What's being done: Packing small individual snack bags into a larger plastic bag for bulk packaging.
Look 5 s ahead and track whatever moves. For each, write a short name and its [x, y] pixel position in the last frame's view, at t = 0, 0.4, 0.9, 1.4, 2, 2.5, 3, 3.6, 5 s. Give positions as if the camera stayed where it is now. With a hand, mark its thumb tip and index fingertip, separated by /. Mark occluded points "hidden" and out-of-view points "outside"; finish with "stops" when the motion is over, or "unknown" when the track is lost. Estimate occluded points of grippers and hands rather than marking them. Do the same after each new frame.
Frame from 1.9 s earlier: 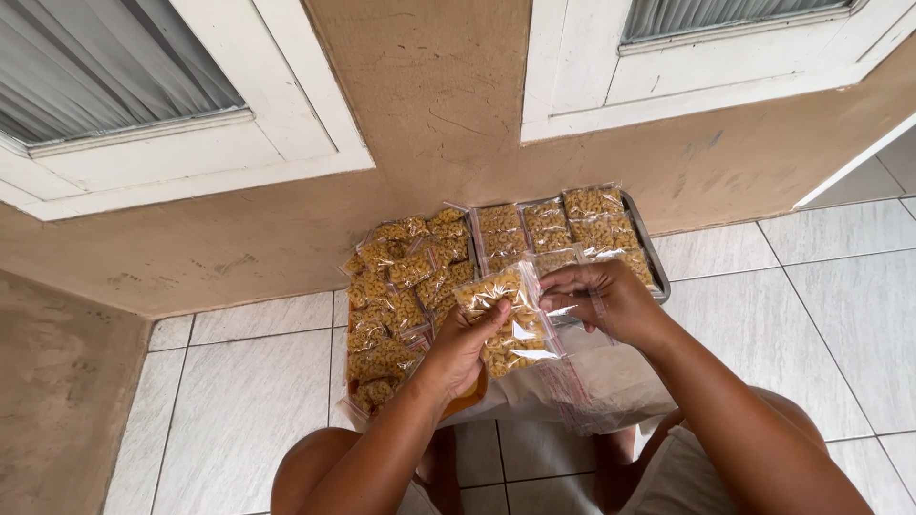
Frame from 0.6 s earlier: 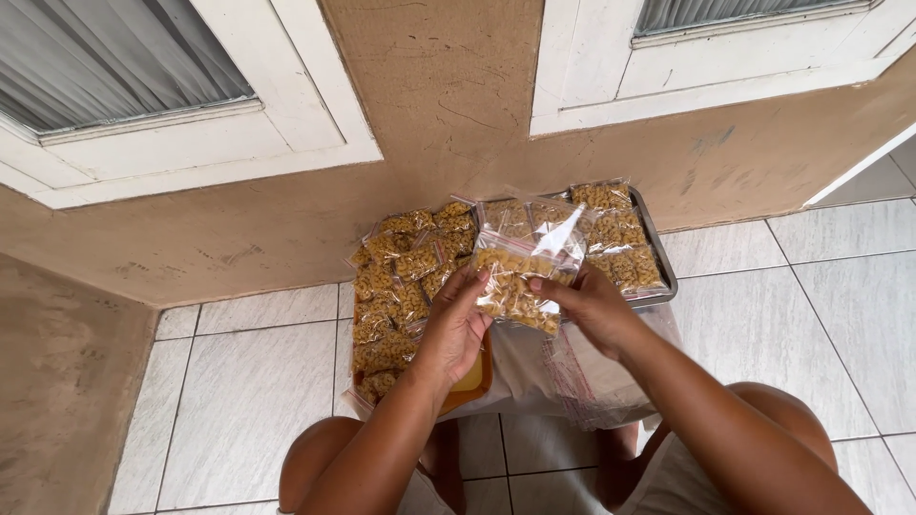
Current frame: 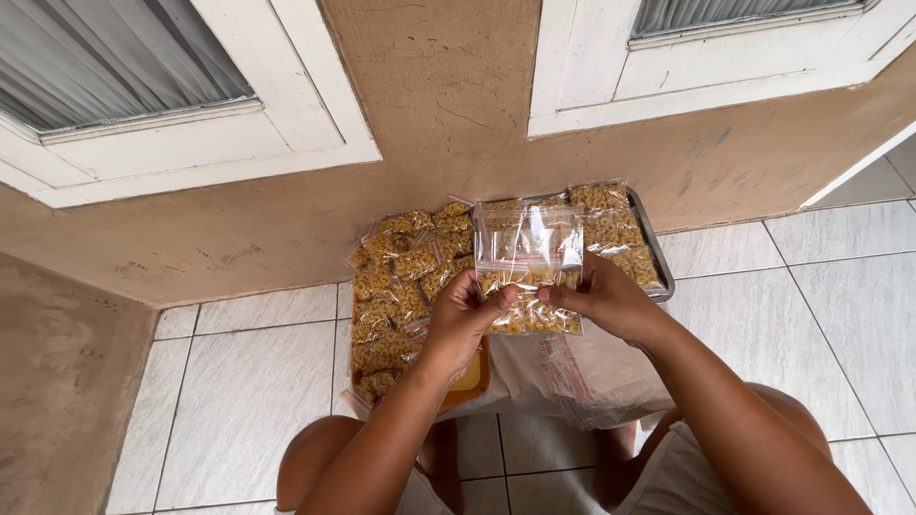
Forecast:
left hand: [511, 293]/[495, 292] [505, 291]/[497, 285] [505, 298]/[498, 291] [511, 298]/[504, 300] [513, 319]/[503, 297] [501, 309]/[497, 301] [475, 288]/[492, 285] [466, 273]/[490, 268] [466, 273]/[474, 261]
right hand: [554, 295]/[568, 282] [559, 295]/[564, 279] [552, 294]/[549, 276] [557, 300]/[553, 280] [545, 312]/[545, 238] [565, 300]/[564, 281] [557, 276]/[549, 265] [569, 248]/[558, 247] [566, 252]/[562, 251]

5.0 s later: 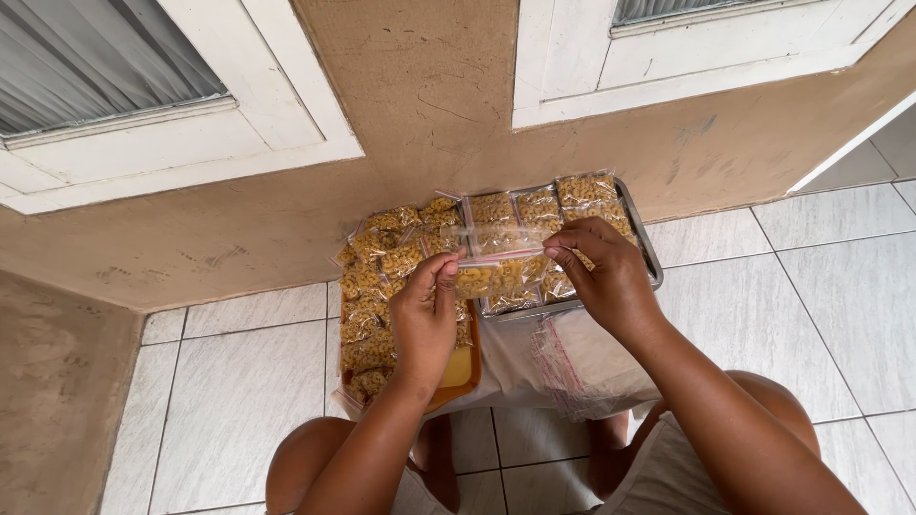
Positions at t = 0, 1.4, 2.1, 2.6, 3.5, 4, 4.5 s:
clear zip bag filled with yellow snack packets: [501, 272] [526, 346] [488, 250] [499, 263] [504, 279] stops
left hand: [450, 270]/[458, 257] [525, 341]/[521, 338] [470, 271]/[470, 247] [470, 272]/[468, 262] [492, 288]/[486, 274] [485, 308]/[479, 287] [491, 308]/[480, 280]
right hand: [551, 246]/[547, 244] [522, 312]/[508, 316] [527, 288]/[524, 257] [542, 275]/[556, 277] [539, 268]/[549, 283] [538, 276]/[550, 285] [549, 294]/[542, 269]

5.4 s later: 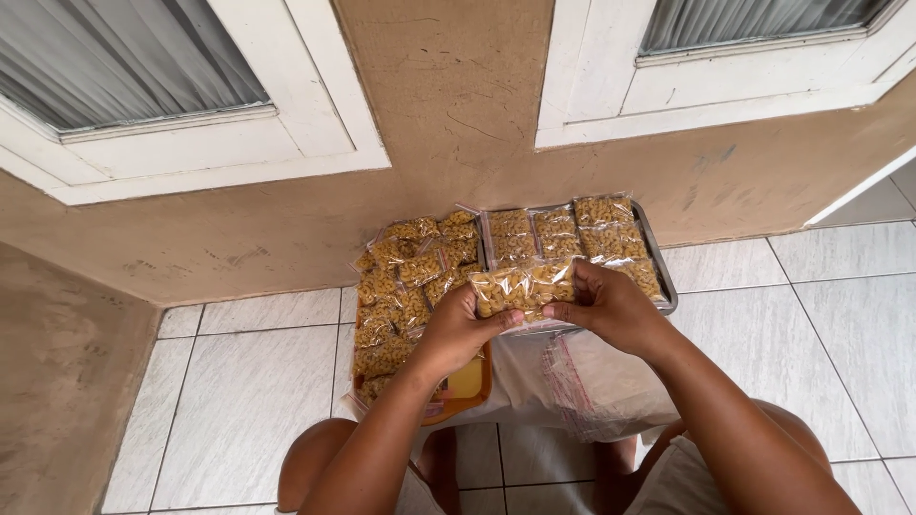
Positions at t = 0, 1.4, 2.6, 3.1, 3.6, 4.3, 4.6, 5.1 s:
clear zip bag filled with yellow snack packets: [524, 290] [519, 289] [519, 277] [513, 292] [510, 305] [510, 306] [515, 307] [519, 309]
left hand: [502, 317]/[499, 304] [514, 310]/[507, 281] [510, 306]/[501, 283] [492, 323]/[489, 295] [484, 320]/[474, 292] [484, 313]/[474, 288] [490, 315]/[487, 291] [496, 316]/[484, 288]
right hand: [555, 312]/[571, 304] [562, 305]/[557, 294] [561, 292]/[561, 277] [539, 314]/[556, 309] [551, 323]/[544, 302] [545, 319]/[549, 314] [544, 322]/[541, 295] [549, 323]/[546, 305]

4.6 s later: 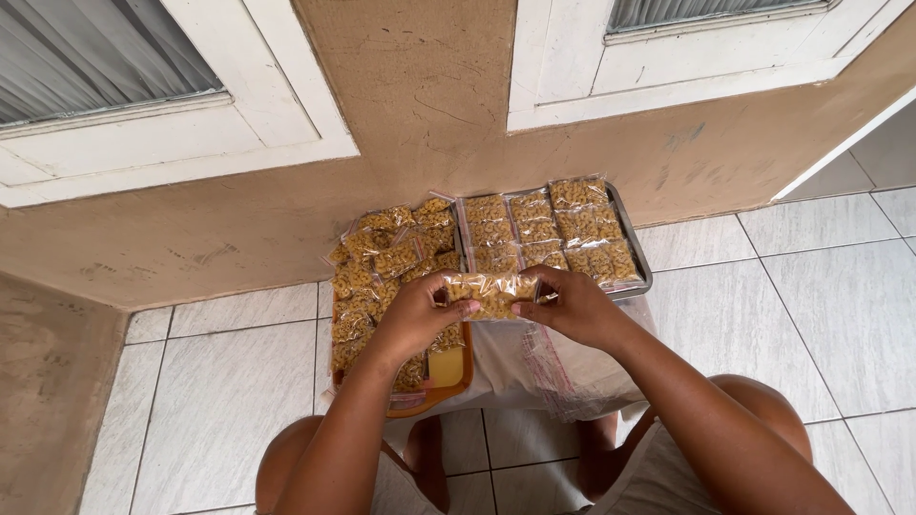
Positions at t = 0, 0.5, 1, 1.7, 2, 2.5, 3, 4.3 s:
clear zip bag filled with yellow snack packets: [491, 295] [495, 295] [515, 282] [547, 188] [542, 194] [539, 192] [543, 191] [534, 193]
left hand: [466, 304]/[462, 280] [472, 305]/[459, 277] [487, 293]/[481, 277] [521, 187]/[527, 164] [525, 189]/[533, 178] [518, 190]/[528, 182] [520, 188]/[522, 187] [520, 218]/[522, 199]
right hand: [521, 308]/[517, 281] [526, 309]/[522, 291] [539, 297]/[539, 283] [563, 212]/[569, 216] [549, 219]/[551, 228] [549, 216]/[549, 221] [562, 214]/[563, 224] [548, 209]/[542, 200]

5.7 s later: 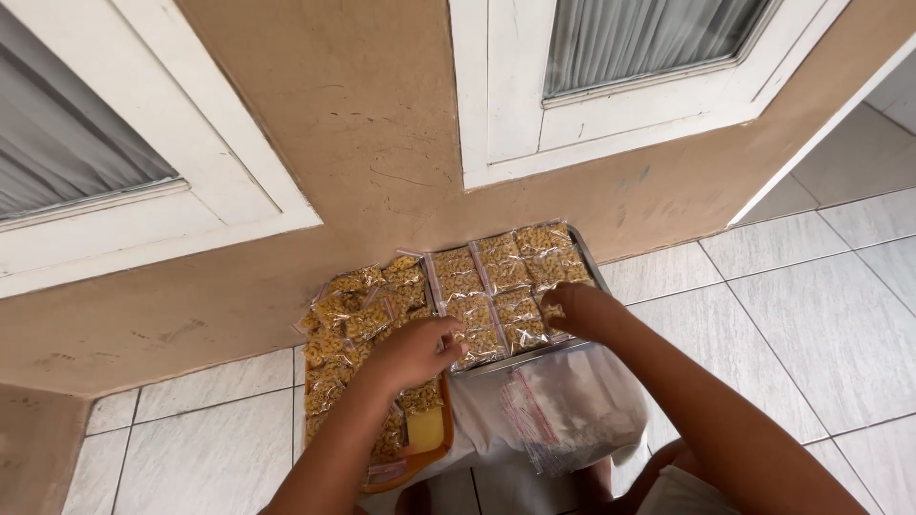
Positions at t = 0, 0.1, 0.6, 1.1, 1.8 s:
left hand: [456, 346]/[462, 329] [454, 377]/[460, 352] [427, 393]/[424, 363] [411, 392]/[404, 362] [424, 387]/[420, 351]
right hand: [552, 324]/[545, 310] [551, 345]/[545, 330] [547, 394]/[546, 376] [546, 396]/[542, 367] [538, 344]/[535, 343]

